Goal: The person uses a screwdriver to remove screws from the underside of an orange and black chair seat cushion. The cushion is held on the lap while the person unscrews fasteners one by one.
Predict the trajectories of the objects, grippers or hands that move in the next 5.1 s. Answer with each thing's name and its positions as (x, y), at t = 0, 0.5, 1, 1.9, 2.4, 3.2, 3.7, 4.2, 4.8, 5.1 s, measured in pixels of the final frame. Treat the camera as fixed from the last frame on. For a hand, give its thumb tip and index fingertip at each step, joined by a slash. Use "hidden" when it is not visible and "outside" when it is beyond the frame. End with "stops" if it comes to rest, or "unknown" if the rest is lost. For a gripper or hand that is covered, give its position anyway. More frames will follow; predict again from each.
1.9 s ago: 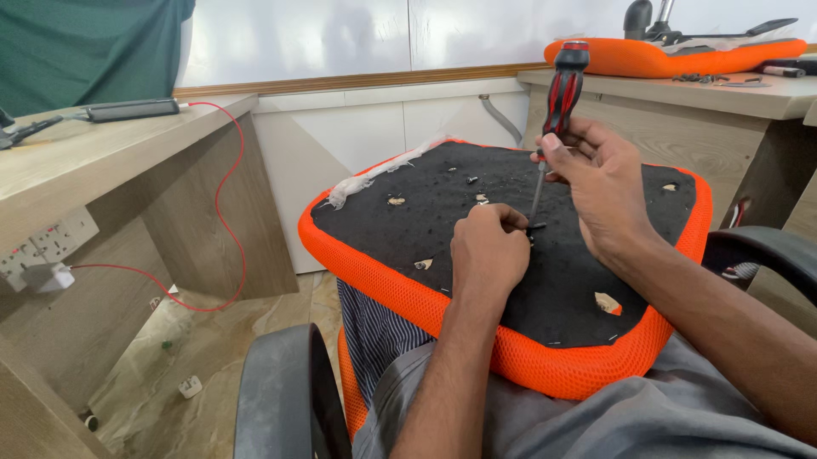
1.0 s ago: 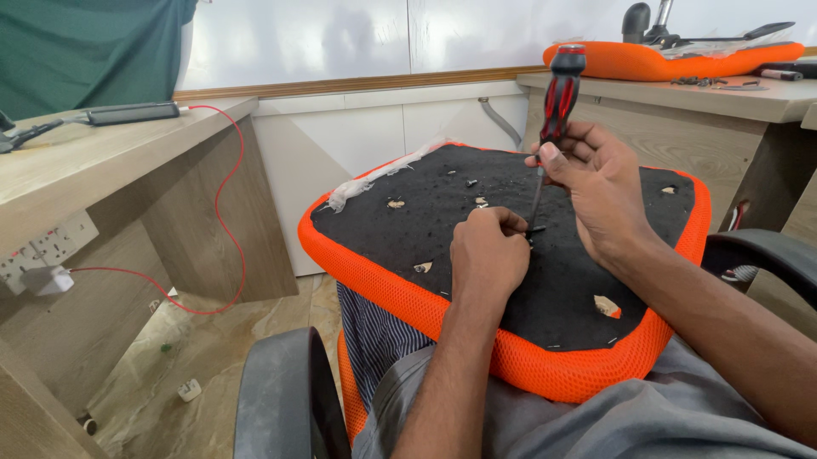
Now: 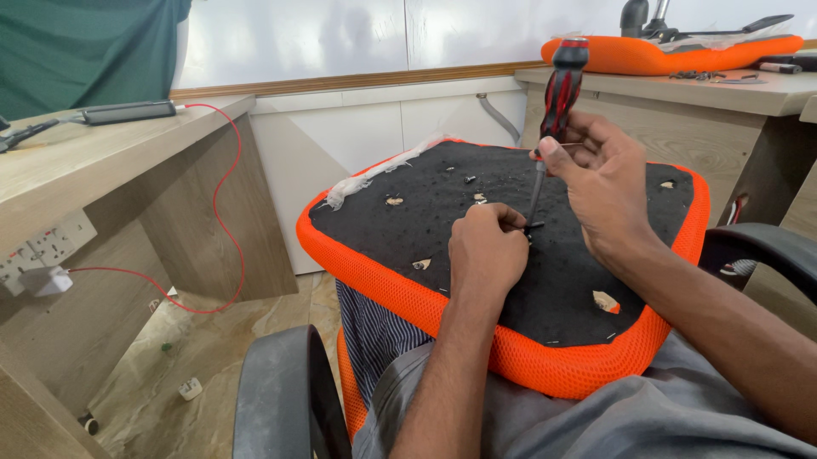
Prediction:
right hand: (546, 142)/(550, 119) (542, 145)/(545, 123) (550, 140)/(550, 126) (549, 141)/(547, 124) (563, 134)/(551, 118) (554, 139)/(544, 120) (555, 138)/(543, 123) (544, 139)/(539, 120) stops

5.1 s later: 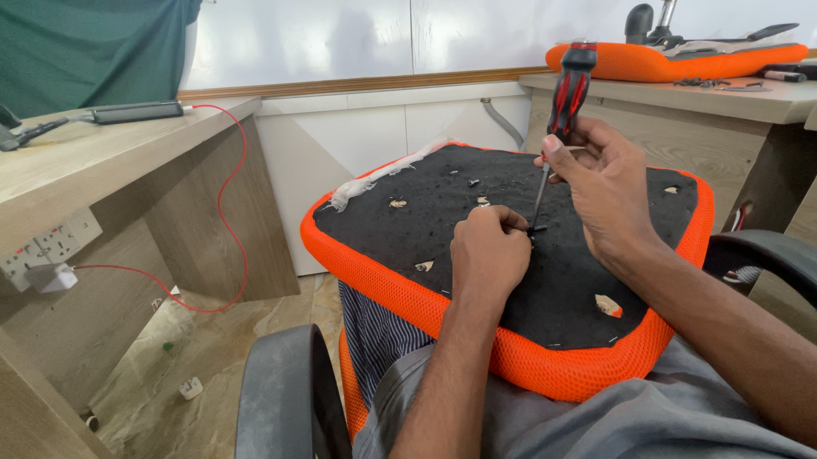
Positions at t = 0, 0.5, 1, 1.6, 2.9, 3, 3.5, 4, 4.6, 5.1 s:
left hand: (513, 238)/(524, 230) (523, 228)/(523, 227) (529, 227)/(528, 228) (528, 249)/(525, 226) stops
right hand: (549, 144)/(550, 131) (563, 140)/(556, 120) (556, 138)/(554, 127) (554, 141)/(544, 123) (554, 143)/(544, 125) (542, 147)/(544, 129) (548, 141)/(550, 123) (549, 142)/(551, 119) (569, 137)/(556, 119) (553, 140)/(550, 119)

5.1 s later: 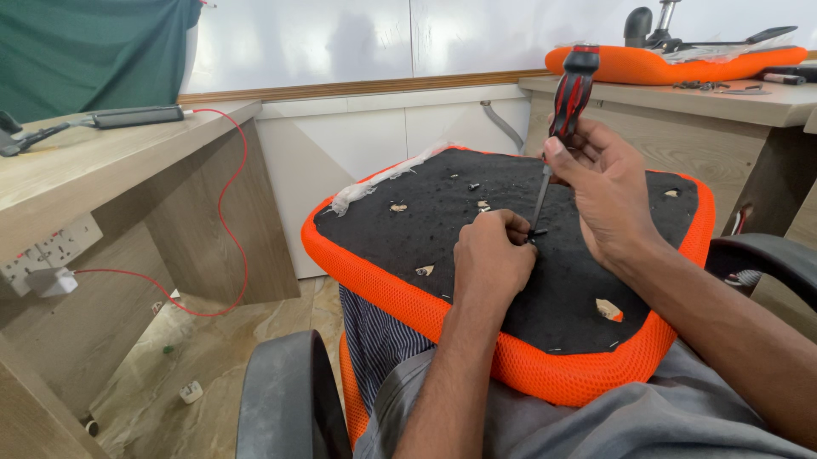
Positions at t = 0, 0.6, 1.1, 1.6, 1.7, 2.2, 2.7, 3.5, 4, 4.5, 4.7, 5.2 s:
right hand: (552, 143)/(550, 122) (560, 143)/(550, 126) (557, 144)/(544, 130) (557, 145)/(544, 129) (558, 144)/(545, 131) (560, 153)/(547, 138) (560, 150)/(550, 134) (566, 145)/(550, 129) (569, 145)/(549, 131) (558, 145)/(546, 132) (554, 147)/(545, 129) (563, 147)/(551, 126)

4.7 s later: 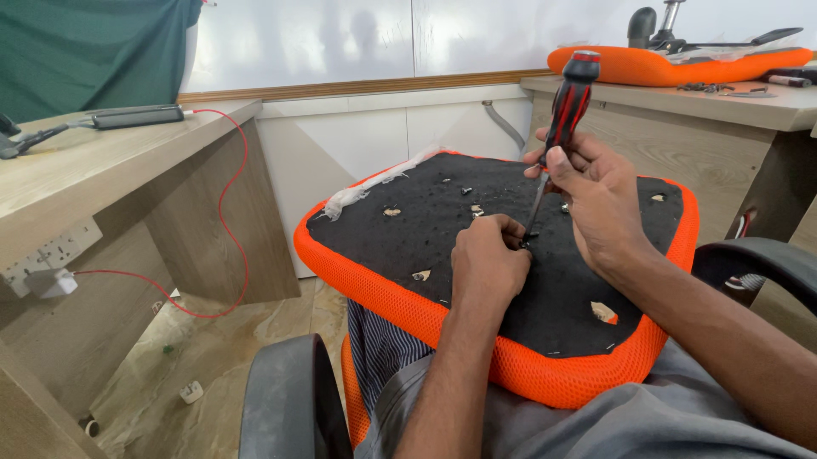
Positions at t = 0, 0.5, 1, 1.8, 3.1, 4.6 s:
red and black screwdriver: (558, 136) (557, 136) (561, 136) (553, 134) (567, 135) (581, 138)
right hand: (550, 151)/(541, 133) (559, 152)/(547, 130) (558, 152)/(547, 128) (558, 149)/(544, 135) (555, 149)/(555, 127) (569, 139)/(565, 126)

